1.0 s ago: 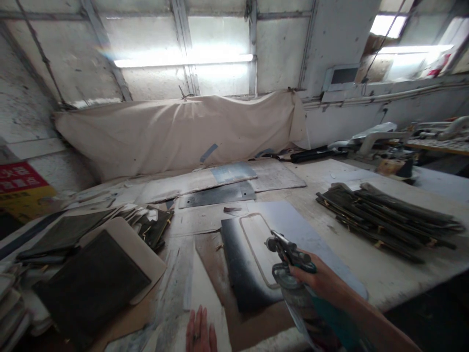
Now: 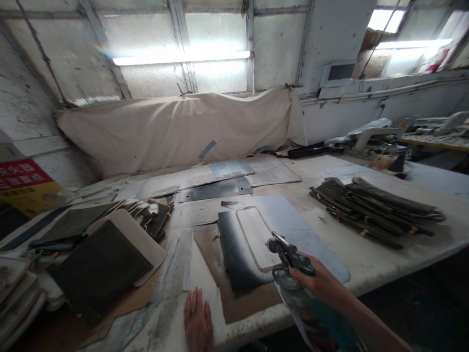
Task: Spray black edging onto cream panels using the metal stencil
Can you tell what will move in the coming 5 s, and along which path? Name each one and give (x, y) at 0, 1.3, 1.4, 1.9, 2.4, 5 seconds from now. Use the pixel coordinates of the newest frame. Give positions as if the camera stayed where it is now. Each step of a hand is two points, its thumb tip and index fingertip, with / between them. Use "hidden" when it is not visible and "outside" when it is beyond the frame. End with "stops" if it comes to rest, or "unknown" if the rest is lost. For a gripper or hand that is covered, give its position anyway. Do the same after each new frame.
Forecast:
metal spray gun with canister: (293, 276) (324, 318) (327, 320) (338, 325) (325, 343) outside
right hand: (291, 268)/(293, 272) (321, 315)/(321, 317) (324, 317)/(327, 321) (336, 322)/(338, 327) (324, 342)/(322, 344) outside/(336, 344)

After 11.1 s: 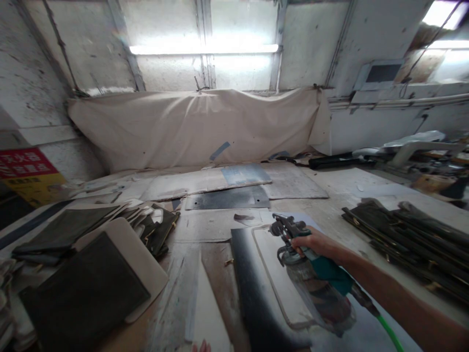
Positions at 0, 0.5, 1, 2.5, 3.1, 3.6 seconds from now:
metal spray gun with canister: (306, 262) (323, 282) (352, 314) outside outside outside
right hand: (292, 244)/(296, 248) (311, 266)/(316, 270) (341, 299)/(340, 300) outside outside outside

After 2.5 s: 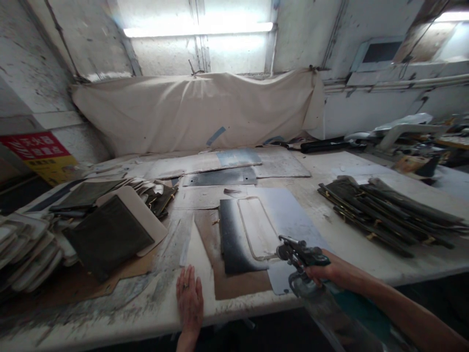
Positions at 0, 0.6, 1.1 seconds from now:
metal spray gun with canister: (309, 276) (303, 281) (290, 292)
right hand: (308, 273)/(310, 277) (299, 273)/(301, 276) (291, 286)/(290, 289)

